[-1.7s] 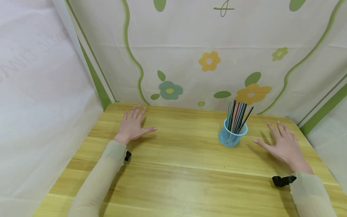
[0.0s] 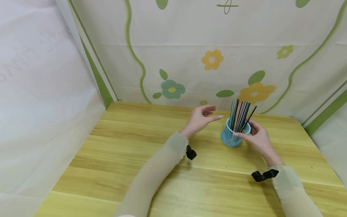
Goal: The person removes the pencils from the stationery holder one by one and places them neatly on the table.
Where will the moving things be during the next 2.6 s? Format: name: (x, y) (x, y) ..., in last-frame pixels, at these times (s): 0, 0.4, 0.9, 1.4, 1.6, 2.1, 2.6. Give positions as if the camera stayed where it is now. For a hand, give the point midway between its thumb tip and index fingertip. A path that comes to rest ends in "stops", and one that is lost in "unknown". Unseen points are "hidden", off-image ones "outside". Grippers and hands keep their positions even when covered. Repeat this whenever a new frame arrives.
teal striped pencil: hidden (231, 118) (231, 119) (231, 119) (230, 117) (231, 110) (225, 101)
left hand: (220, 111) (231, 116) (235, 118) (234, 116) (233, 113) (233, 103) (226, 94)

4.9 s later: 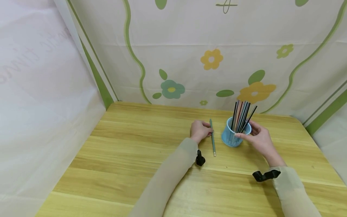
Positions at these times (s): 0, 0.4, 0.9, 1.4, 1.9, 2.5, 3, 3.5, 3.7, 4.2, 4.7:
black striped pencil: (234, 119) (234, 119) (234, 119) (234, 119) (234, 119) (234, 119) (232, 119) (232, 117) (233, 116) (232, 109) (229, 106)
left hand: (213, 129) (213, 129) (215, 128) (224, 118) (235, 115) (237, 119) (236, 118) (236, 117) (236, 115) (236, 107) (231, 102)

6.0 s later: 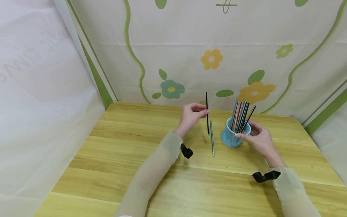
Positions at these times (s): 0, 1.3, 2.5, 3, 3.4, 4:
black striped pencil: (208, 115) (204, 135) (205, 138) (205, 138) (206, 127) (206, 127)
left hand: (209, 109) (206, 129) (206, 132) (207, 131) (210, 126) (225, 117)

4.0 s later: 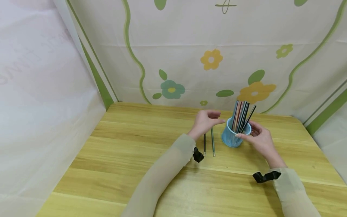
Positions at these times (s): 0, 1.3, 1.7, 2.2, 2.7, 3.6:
teal striped pencil: (234, 117) (234, 117) (234, 117) (234, 116) (233, 113) (229, 104)
left hand: (225, 118) (236, 118) (236, 117) (237, 115) (236, 111) (232, 99)

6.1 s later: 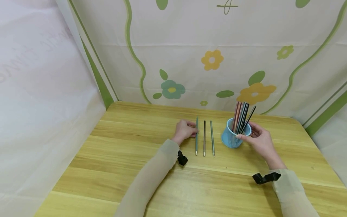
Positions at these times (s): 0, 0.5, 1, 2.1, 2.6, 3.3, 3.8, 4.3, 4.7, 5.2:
teal striped pencil: (197, 136) (197, 137) (198, 138) (198, 125) stops
left hand: (198, 129) (198, 130) (198, 130) (211, 120) (225, 117) (235, 116) (237, 117) (238, 116) stops

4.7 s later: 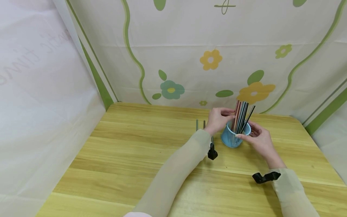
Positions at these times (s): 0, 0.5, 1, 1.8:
red striped pencil: (235, 118) (235, 116) (234, 113) (230, 105)
left hand: (237, 114) (238, 113) (237, 109) (233, 98)

